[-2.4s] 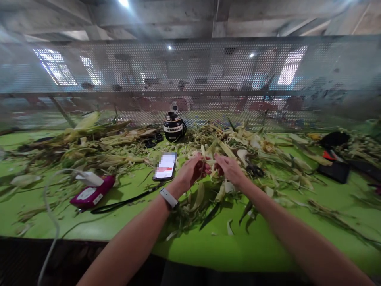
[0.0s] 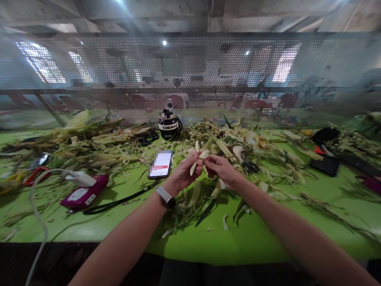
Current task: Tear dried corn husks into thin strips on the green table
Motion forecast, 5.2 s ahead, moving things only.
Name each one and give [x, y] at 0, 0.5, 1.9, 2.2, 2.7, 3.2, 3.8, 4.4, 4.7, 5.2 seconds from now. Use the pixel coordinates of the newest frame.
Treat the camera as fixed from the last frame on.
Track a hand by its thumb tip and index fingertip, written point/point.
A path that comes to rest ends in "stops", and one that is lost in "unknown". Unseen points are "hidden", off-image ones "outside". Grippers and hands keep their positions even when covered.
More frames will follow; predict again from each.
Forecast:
pale corn husk strips: [199, 158] [206, 151] [203, 153] [202, 157] [201, 153] [200, 157] [208, 160] [205, 156] stops
left hand: [201, 155]/[201, 154] [194, 149]/[196, 151] [195, 154]/[198, 149] [205, 160]/[203, 165] [192, 148]/[194, 152] [202, 157]/[202, 157] [209, 161]/[206, 168] [202, 156]/[200, 156] [202, 157]/[198, 154] [208, 163]/[206, 163]
right hand: [203, 161]/[205, 166] [212, 154]/[211, 157] [210, 158]/[206, 158] [208, 160]/[204, 159] [210, 158]/[205, 156] [210, 160]/[204, 158] [212, 152]/[215, 160] [212, 155]/[214, 161] [206, 164]/[206, 167] [207, 160]/[207, 161]

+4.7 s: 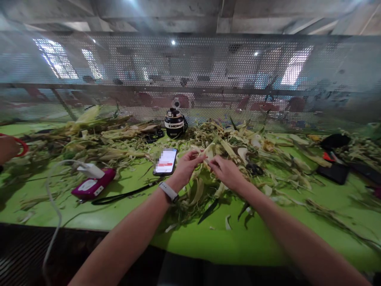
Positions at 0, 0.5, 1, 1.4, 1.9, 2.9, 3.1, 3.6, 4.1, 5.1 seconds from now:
left hand: [207, 157]/[203, 154] [212, 163]/[210, 163] [208, 162]/[212, 159] [210, 160]/[207, 158] [209, 165]/[211, 163] [212, 161]/[208, 157] [210, 159]/[206, 156] [209, 156]/[204, 153] stops
right hand: [210, 164]/[210, 167] [212, 160]/[211, 161] [211, 161]/[210, 162] [210, 163]/[211, 159] [211, 161]/[210, 161] [213, 156]/[214, 159] [214, 155]/[218, 156] [211, 158]/[214, 159] [211, 159]/[213, 160] [206, 163]/[208, 164]

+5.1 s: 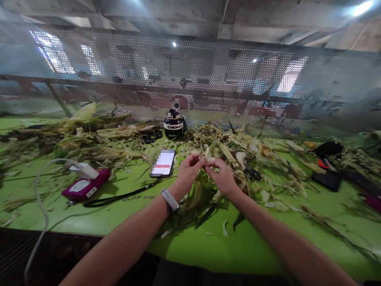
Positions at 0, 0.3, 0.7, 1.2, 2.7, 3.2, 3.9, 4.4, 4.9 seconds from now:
left hand: [207, 160]/[203, 156] [204, 158]/[201, 155] [204, 161]/[203, 157] [206, 162]/[210, 159] [212, 164]/[209, 162] [204, 158]/[202, 157] [204, 158]/[200, 155] [209, 161]/[206, 160] [213, 165]/[211, 161]
right hand: [205, 167]/[206, 167] [205, 166]/[208, 164] [209, 164]/[207, 164] [213, 159]/[212, 162] [211, 161]/[211, 162] [216, 159]/[215, 160] [217, 157]/[216, 157] [212, 161]/[211, 162] [212, 161]/[214, 158]

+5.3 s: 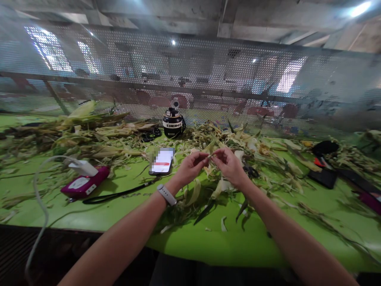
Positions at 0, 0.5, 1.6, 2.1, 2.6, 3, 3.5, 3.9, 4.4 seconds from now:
left hand: [211, 162]/[210, 158] [211, 163]/[211, 158] [210, 163]/[209, 160] [208, 160]/[207, 158] [207, 161]/[205, 160] [207, 160]/[204, 160] [209, 157]/[205, 158] [205, 151]/[211, 163] [207, 155]/[209, 163]
right hand: [211, 158]/[213, 155] [213, 157]/[215, 151] [211, 160]/[213, 156] [212, 160]/[216, 150] [218, 154]/[221, 148] [216, 152]/[218, 161] [219, 151]/[219, 158] [217, 153]/[216, 159] [216, 155]/[215, 158]

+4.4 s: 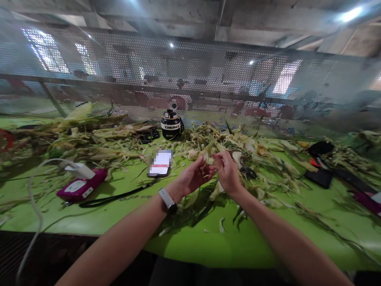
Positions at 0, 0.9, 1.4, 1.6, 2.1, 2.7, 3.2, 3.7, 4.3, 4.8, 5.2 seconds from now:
pale corn husk strips: [209, 160] [209, 162] [203, 161] [207, 161] [208, 166] [210, 168] [210, 165] [212, 162] [202, 156] [206, 160] [207, 164]
left hand: [205, 157]/[207, 165] [213, 163]/[206, 171] [204, 154]/[199, 163] [208, 159]/[203, 167] [217, 172]/[209, 178] [215, 173]/[214, 181] [212, 165]/[212, 175] [211, 163]/[212, 171] [204, 155]/[205, 156] [205, 156]/[202, 158] [209, 161]/[203, 167]
right hand: [214, 156]/[213, 160] [212, 155]/[213, 159] [207, 160]/[207, 155] [211, 161]/[208, 156] [207, 161]/[205, 162] [208, 156]/[209, 161] [209, 157]/[211, 171] [217, 151]/[220, 164] [203, 164]/[206, 172] [211, 158]/[213, 167] [210, 161]/[214, 170]

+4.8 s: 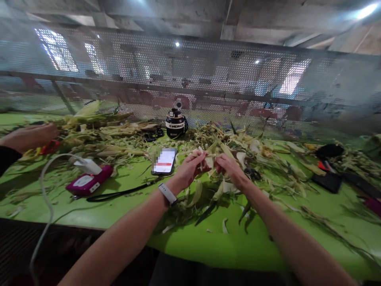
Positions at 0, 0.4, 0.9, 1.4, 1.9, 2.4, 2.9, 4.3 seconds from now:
pale corn husk strips: [210, 160] [211, 163] [213, 167] [214, 169] [217, 166] [214, 167] [215, 169] [208, 163]
left hand: [209, 155]/[206, 158] [213, 160]/[207, 167] [219, 170]/[213, 173] [222, 175]/[216, 180] [218, 170]/[213, 174] [220, 172]/[218, 172] [222, 178]/[217, 183] [207, 158]/[207, 162]
right hand: [215, 157]/[216, 167] [214, 160]/[217, 170] [216, 159]/[221, 172] [214, 161]/[218, 173] [218, 158]/[222, 170] [212, 160]/[209, 162] [212, 160]/[211, 163] [208, 164]/[207, 163]

